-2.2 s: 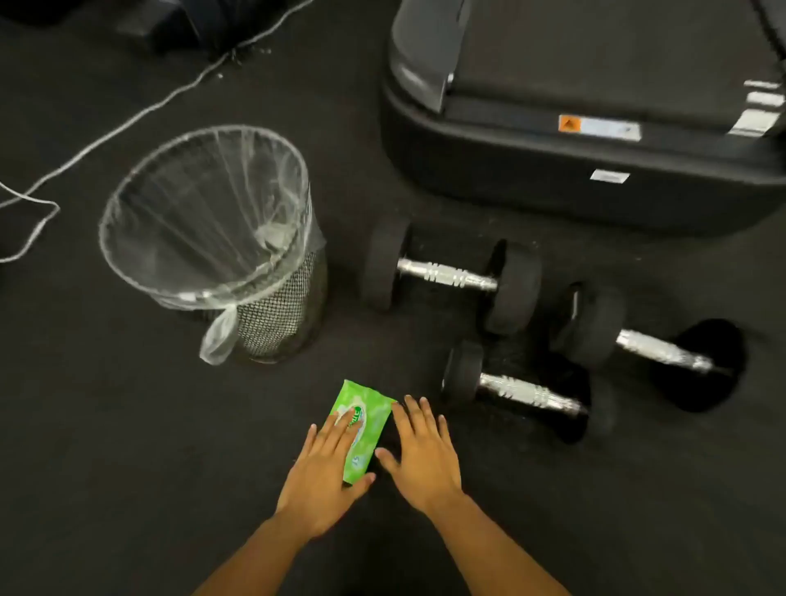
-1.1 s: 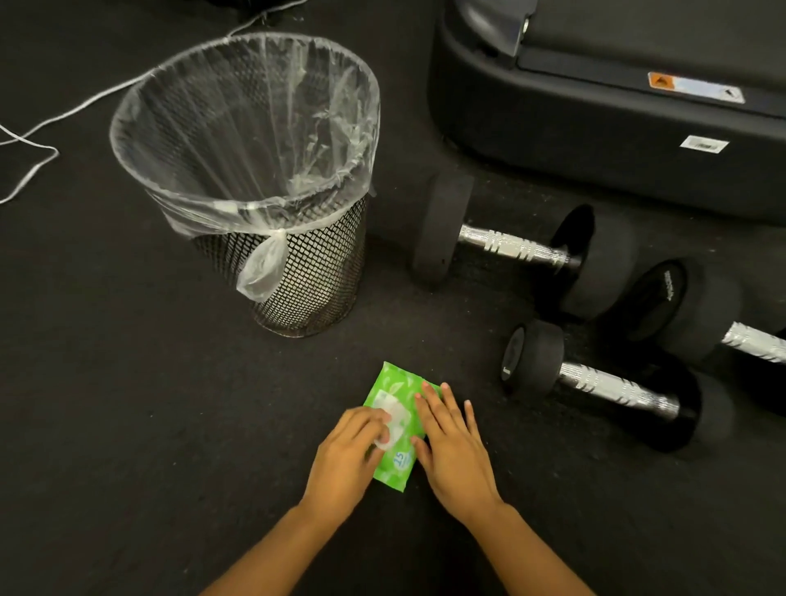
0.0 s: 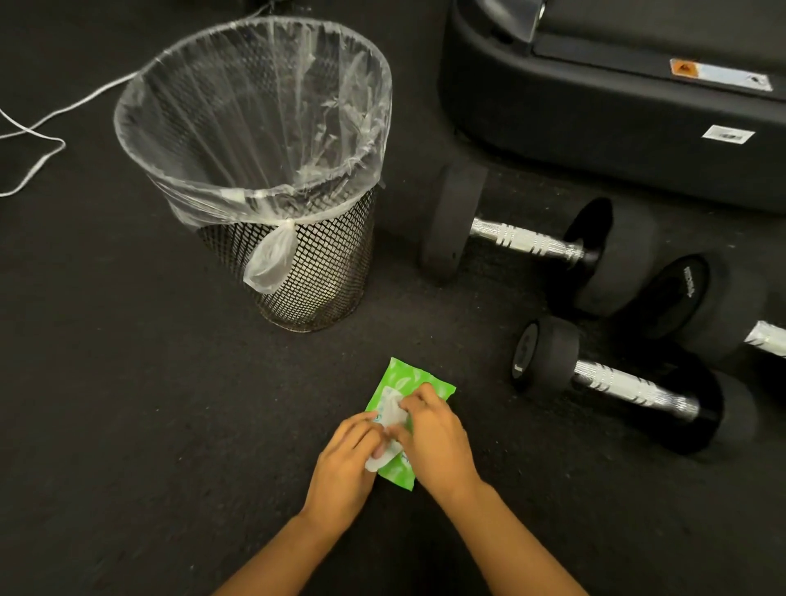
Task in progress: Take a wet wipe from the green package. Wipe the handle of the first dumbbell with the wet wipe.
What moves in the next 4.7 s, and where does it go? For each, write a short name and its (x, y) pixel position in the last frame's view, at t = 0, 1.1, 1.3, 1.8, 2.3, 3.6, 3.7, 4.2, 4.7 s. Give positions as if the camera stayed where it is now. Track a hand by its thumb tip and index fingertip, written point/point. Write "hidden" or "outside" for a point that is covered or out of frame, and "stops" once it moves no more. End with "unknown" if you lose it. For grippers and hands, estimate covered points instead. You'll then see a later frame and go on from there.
green wet wipe package: (403, 420) (438, 340) stops
white wet wipe: (395, 412) (487, 284) (520, 204) (487, 224) stops
left hand: (382, 449)/(382, 453) (430, 371)/(440, 312) (485, 236)/(482, 212) (481, 214)/(487, 162) (481, 210)/(483, 168) (477, 218)/(482, 170) stops
right hand: (391, 418)/(397, 398) (489, 280)/(482, 268) (531, 198)/(529, 198) (488, 212)/(484, 223) (485, 220)/(480, 228) (484, 230)/(474, 220) (484, 225)/(476, 215) (485, 236)/(478, 221) (487, 226)/(481, 229)

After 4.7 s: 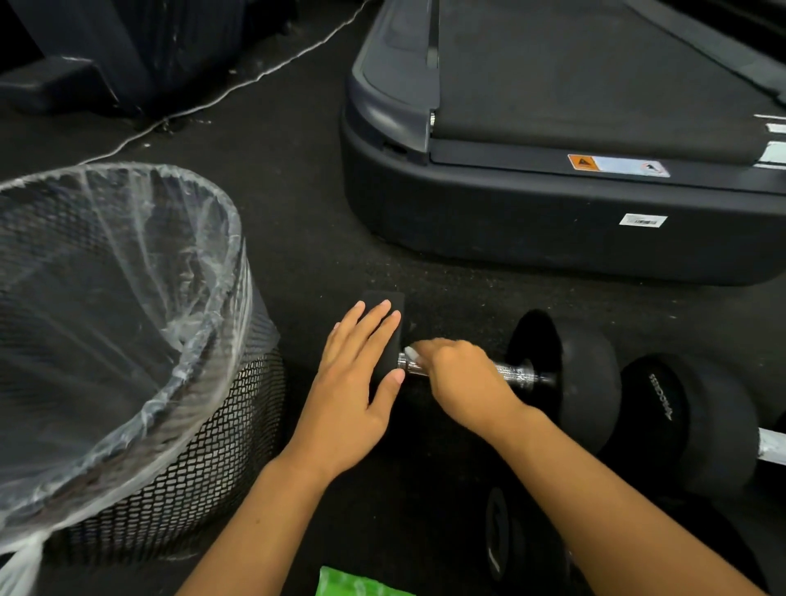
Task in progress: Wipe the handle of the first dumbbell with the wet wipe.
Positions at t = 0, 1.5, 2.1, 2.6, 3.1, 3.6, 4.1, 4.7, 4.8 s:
white wet wipe: (414, 356) (407, 357) (423, 350) (432, 350) (427, 360) (427, 361) (447, 366) (473, 366) (470, 366)
left hand: (402, 367)/(397, 307) (402, 360)/(397, 301) (401, 360)/(395, 303) (401, 361)/(395, 304) (402, 362)/(396, 304) (402, 359)/(395, 302) (409, 363)/(402, 302) (454, 378)/(466, 348) (455, 383)/(462, 360)
right hand: (418, 357)/(413, 357) (418, 386)/(410, 354) (421, 342)/(427, 355) (433, 348)/(428, 354) (430, 359)/(418, 357) (448, 371)/(416, 339) (468, 374)/(437, 352) (547, 337)/(551, 298) (551, 337)/(550, 308)

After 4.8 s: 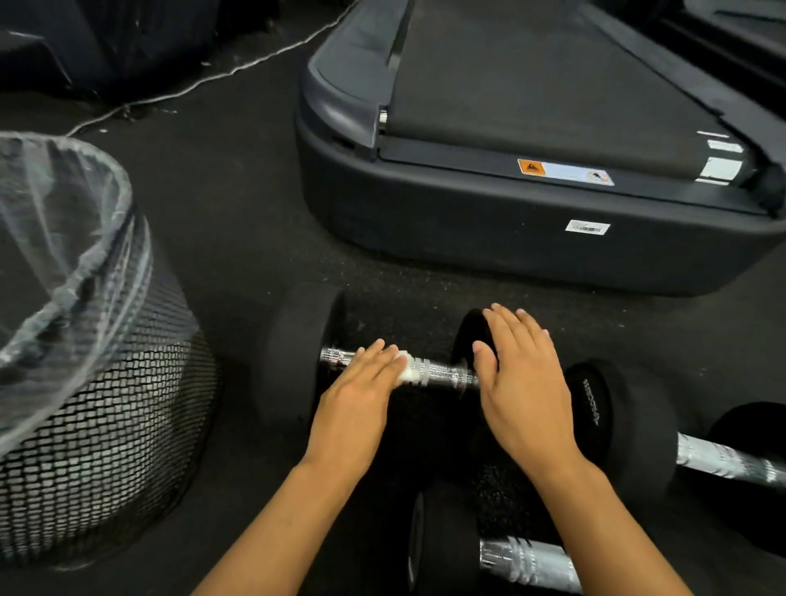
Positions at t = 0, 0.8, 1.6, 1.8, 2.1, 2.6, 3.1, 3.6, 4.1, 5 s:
white wet wipe: (407, 367) (429, 366) (411, 355) (414, 363) (418, 372) (420, 373) (436, 370) (417, 364) (397, 369) (423, 366)
left hand: (389, 385)/(398, 361) (407, 374)/(437, 345) (400, 351)/(409, 341) (393, 378)/(402, 354) (399, 383)/(411, 355) (404, 386)/(419, 359) (424, 376)/(433, 358) (400, 376)/(412, 359) (374, 390)/(385, 358) (406, 373)/(424, 357)

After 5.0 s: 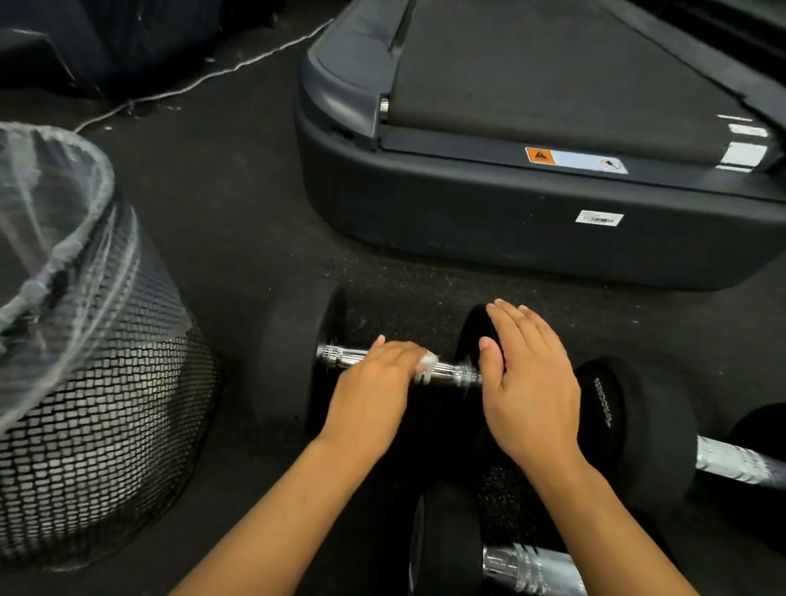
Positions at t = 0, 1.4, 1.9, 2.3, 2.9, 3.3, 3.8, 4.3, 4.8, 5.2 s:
white wet wipe: (425, 364) (421, 367) (405, 350) (417, 361) (396, 367) (401, 361) (346, 353) (345, 346) (347, 349) (343, 361)
left hand: (407, 371)/(427, 355) (404, 380)/(418, 358) (388, 360)/(400, 341) (400, 379)/(410, 352) (399, 395)/(394, 329) (332, 372)/(324, 293) stops
right hand: (489, 336)/(493, 303) (490, 333)/(491, 303) (490, 334)/(492, 302) (490, 333)/(491, 301) (408, 371)/(402, 371) (415, 389)/(406, 362) (360, 361)/(348, 335) (355, 343)/(345, 345) (357, 344)/(350, 354) (358, 384)/(342, 352)

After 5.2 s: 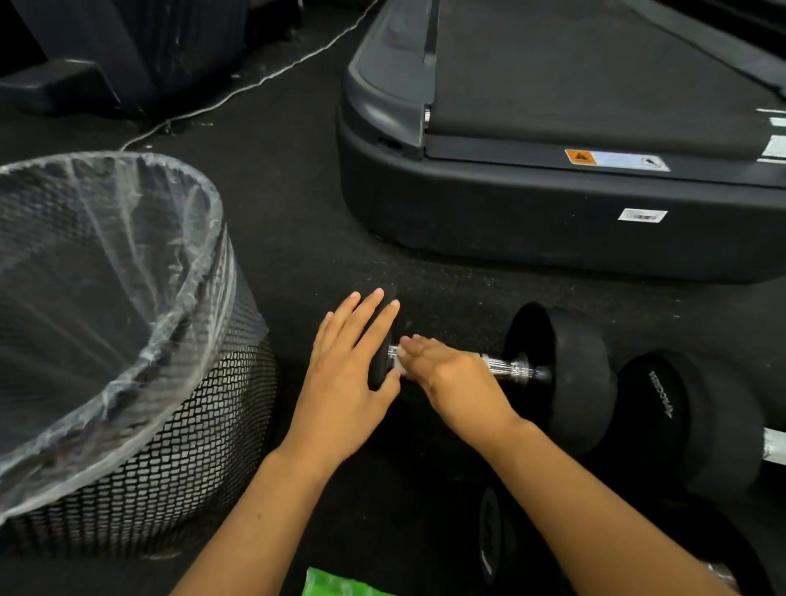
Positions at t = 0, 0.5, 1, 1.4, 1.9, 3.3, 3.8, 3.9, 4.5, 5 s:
white wet wipe: (402, 361) (399, 347) (403, 346) (418, 352) (413, 361) (436, 348) (437, 351) (440, 349) (401, 348) (410, 353)
right hand: (417, 383)/(400, 352) (405, 347)/(397, 337) (404, 337)/(405, 346) (420, 347)/(414, 352) (436, 387)/(416, 355) (439, 339)/(442, 348) (439, 337)/(448, 352) (442, 337)/(449, 350) (411, 347)/(405, 346) (422, 356)/(409, 349)

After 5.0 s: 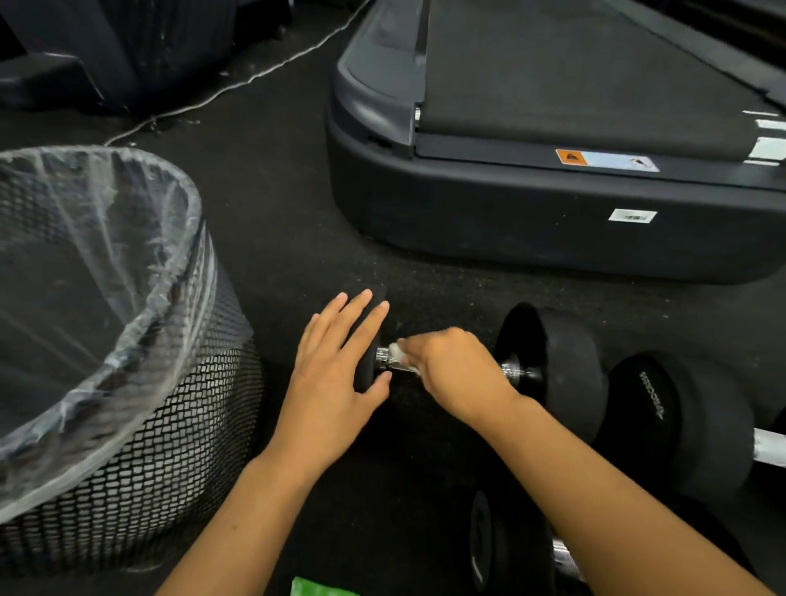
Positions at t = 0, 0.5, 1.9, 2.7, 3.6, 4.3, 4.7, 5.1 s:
white wet wipe: (399, 355) (416, 364) (483, 370) (504, 366) (498, 378) (486, 371) (503, 377) (503, 369)
left hand: (389, 373)/(385, 299) (398, 375)/(383, 298) (475, 377)/(482, 354) (496, 358)/(497, 365) (485, 374)/(494, 359) (473, 378)/(491, 355) (490, 381)/(497, 361) (492, 375)/(496, 372)
right hand: (412, 358)/(399, 350) (438, 373)/(409, 339) (522, 349)/(536, 302) (531, 345)/(538, 302) (527, 351)/(537, 306) (527, 349)/(536, 304) stops

